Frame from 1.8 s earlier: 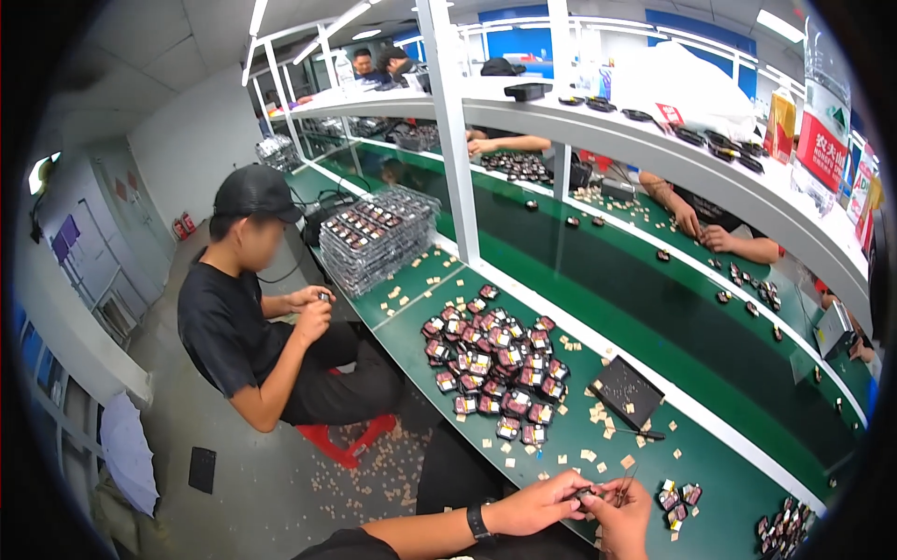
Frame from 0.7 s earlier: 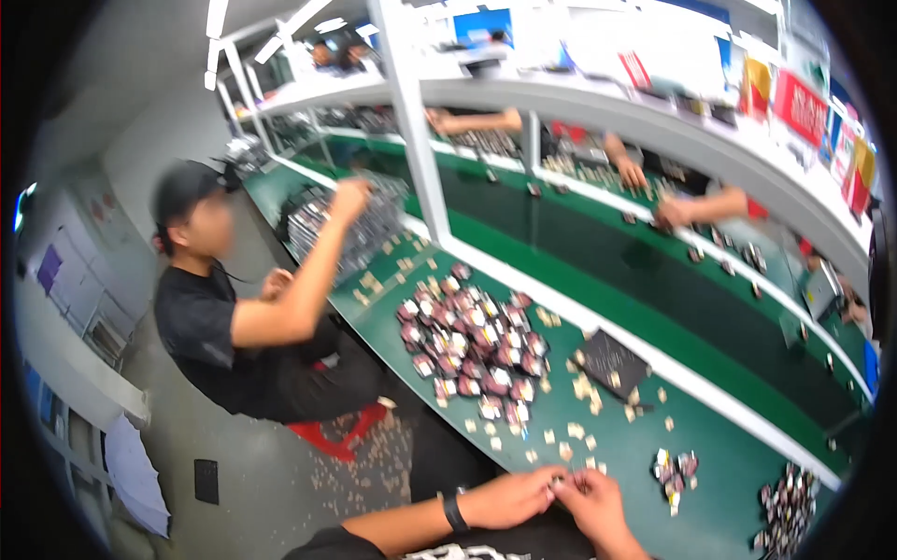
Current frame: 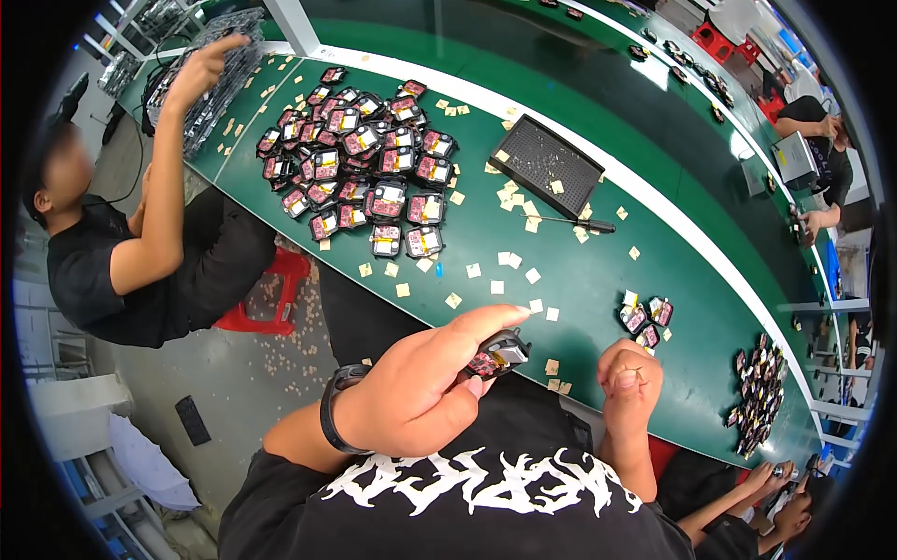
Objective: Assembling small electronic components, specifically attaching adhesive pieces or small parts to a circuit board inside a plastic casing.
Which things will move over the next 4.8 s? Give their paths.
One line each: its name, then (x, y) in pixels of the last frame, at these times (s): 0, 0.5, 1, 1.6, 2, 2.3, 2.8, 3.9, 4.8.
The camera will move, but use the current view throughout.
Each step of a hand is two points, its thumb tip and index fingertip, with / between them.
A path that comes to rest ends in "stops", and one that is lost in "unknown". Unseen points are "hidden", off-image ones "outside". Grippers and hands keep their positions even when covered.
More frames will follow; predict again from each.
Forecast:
black casing with red circuit board: (498, 356) (364, 174) (343, 127) (439, 243) (351, 127) (351, 116) (333, 129) (346, 125) (349, 118)
black casing with red circuit board: (646, 336) (647, 341) (642, 353) (573, 337) (586, 343) (591, 341) stops
left hand: (469, 382)/(515, 309) (363, 183)/(357, 175) (350, 127)/(335, 113) (466, 236)/(461, 215) (365, 126)/(344, 117) (360, 117)/(348, 104) (334, 121)/(332, 110) (353, 120)/(351, 106) (351, 120)/(350, 104)
right hand: (619, 371)/(615, 390) (630, 365)/(662, 338) (628, 360)/(656, 348) (554, 364)/(591, 331) (567, 364)/(604, 343) (576, 361)/(609, 341) (585, 355)/(614, 339) stops

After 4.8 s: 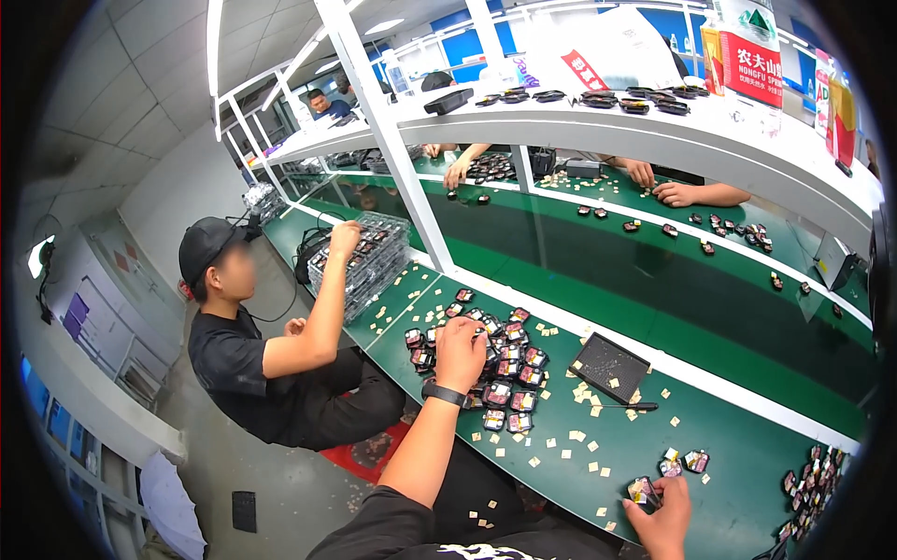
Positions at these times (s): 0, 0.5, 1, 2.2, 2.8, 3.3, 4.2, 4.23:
black casing with red circuit board: (643, 491) (614, 495) (586, 447) (591, 504) (588, 476) stops
metal tweezers: hidden hidden (643, 508) (623, 492) (601, 515) (605, 497) (593, 485) (593, 485)
left hand: (479, 335)/(479, 324) (609, 481)/(625, 475) (584, 452)/(599, 428) (587, 502)/(598, 488) (582, 478)/(590, 461) (577, 472)/(580, 460) stops
right hand: (629, 504)/(655, 489) (603, 510)/(623, 484) (623, 498)/(629, 507) (601, 488)/(603, 484) (594, 503)/(598, 504) (592, 495)/(602, 499) (589, 489)/(596, 473) (588, 490)/(596, 474)

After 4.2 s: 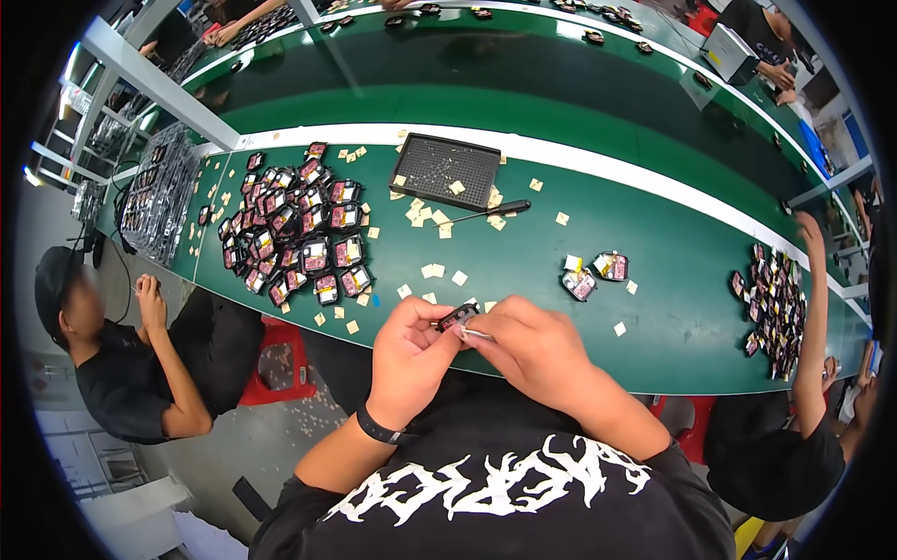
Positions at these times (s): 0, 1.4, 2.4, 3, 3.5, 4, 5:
black casing with red circuit board: (457, 318) (481, 322) (402, 321) (388, 325) (390, 335) (403, 343) (423, 380)
metal tweezers: (478, 335) (522, 314) (640, 292) (619, 287) (570, 321) (482, 374) (452, 402)
left hand: (457, 328)/(450, 312) (478, 340)/(483, 320) (407, 322)/(418, 304) (377, 356)/(392, 309) (375, 362)/(387, 310) (387, 371)/(399, 310) (397, 390)/(426, 334)
right hand: (475, 343)/(474, 320) (490, 329)/(502, 317) (616, 285)/(622, 288) (596, 292)/(607, 266) (598, 298)/(610, 306) (513, 371)/(482, 353) (497, 397)/(469, 383)

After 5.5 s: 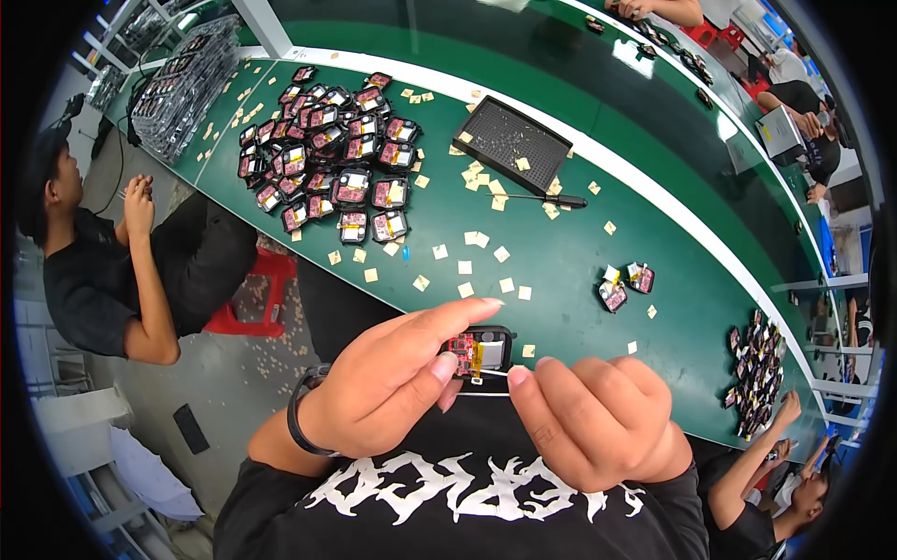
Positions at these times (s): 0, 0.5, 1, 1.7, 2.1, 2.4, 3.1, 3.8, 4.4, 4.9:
black casing with red circuit board: (478, 351) (472, 350) (372, 184) (323, 100) hidden hidden hidden hidden hidden hidden
black casing with red circuit board: (611, 293) (611, 293) (611, 293) (602, 284) (557, 303) (531, 301) (534, 300) (543, 313) (534, 316) (536, 323)
metal tweezers: (496, 384) (485, 376) (629, 345) (571, 303) (525, 346) (559, 332) (565, 357) (570, 353) (583, 371) (597, 345)
left hand: (445, 359)/(489, 302) (446, 351)/(487, 308) (373, 201)/(379, 175) (351, 121)/(339, 102) (519, 303)/(538, 294) (517, 304)/(524, 279) (518, 289)/(535, 276) (527, 323)/(539, 297) (520, 315)/(527, 294) (523, 331)/(541, 308)
right hand: (542, 386)/(535, 374) (527, 382)/(520, 367) (600, 352)/(630, 318) (582, 307)/(598, 281) (549, 328)/(558, 308) (566, 344)/(564, 328) (557, 353)/(564, 349) (552, 352)/(569, 359) (548, 357)/(570, 337) (555, 343)/(560, 340)

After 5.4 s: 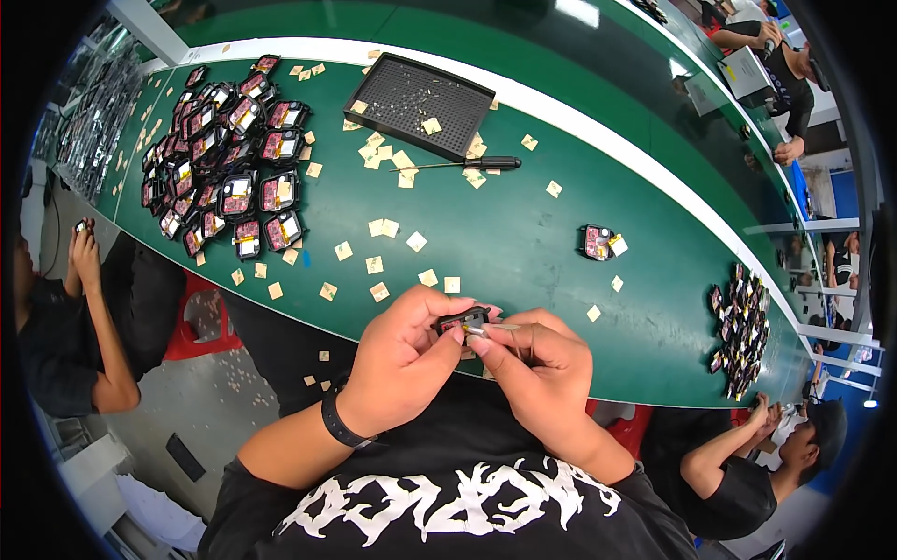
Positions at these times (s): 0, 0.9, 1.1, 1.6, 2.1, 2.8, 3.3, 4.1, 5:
black casing with red circuit board: (462, 323) (469, 345) (466, 344) (445, 341) (281, 206) hidden hidden hidden hidden
black casing with red circuit board: (597, 242) (597, 242) (597, 242) (597, 242) (602, 246) (610, 256) (505, 296) (451, 279) (452, 294)
metal tweezers: (506, 330) (545, 326) (533, 331) (494, 335) (620, 275) hidden hidden (489, 333) (508, 307)
left hand: (458, 333)/(470, 309) (458, 364)/(473, 335) (454, 364)/(466, 336) (446, 352)/(462, 326) (279, 214)/(281, 191) (226, 113)/(207, 104) (502, 301)/(521, 275) (438, 281)/(450, 263) (437, 294)/(452, 281)
right hand: (479, 347)/(483, 337) (490, 337)/(507, 337) (481, 343)/(493, 332) (469, 356)/(473, 344) (606, 271)/(628, 231) (602, 271)/(616, 249) (517, 320)/(523, 297) (482, 320)/(482, 325) (491, 318)/(504, 292)

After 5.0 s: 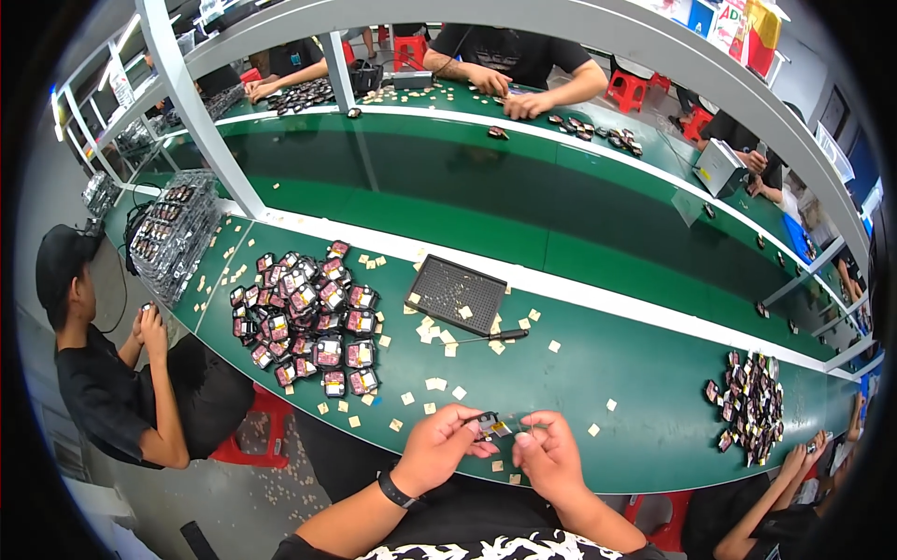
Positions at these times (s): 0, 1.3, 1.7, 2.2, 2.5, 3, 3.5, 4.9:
black casing with red circuit board: (485, 426) (479, 426) (484, 423) (484, 434) (481, 425) (479, 421) (476, 421) (448, 412)
metal tweezers: (526, 431) hidden (513, 428) (504, 440) (506, 431) (506, 424) (507, 419) hidden
left hand: (474, 426)/(485, 417) (473, 434)/(471, 426) (477, 426)/(477, 421) (480, 433)/(479, 428) (477, 429)/(478, 422) (473, 429)/(480, 421) (475, 436)/(483, 424) (449, 416)/(456, 406)
right hand: (513, 439)/(523, 421) (492, 433)/(486, 429) (500, 438)/(498, 418) (503, 446)/(498, 433) (490, 435)/(492, 425) (486, 429)/(490, 425) (483, 425)/(486, 421) (706, 407)/(712, 391)

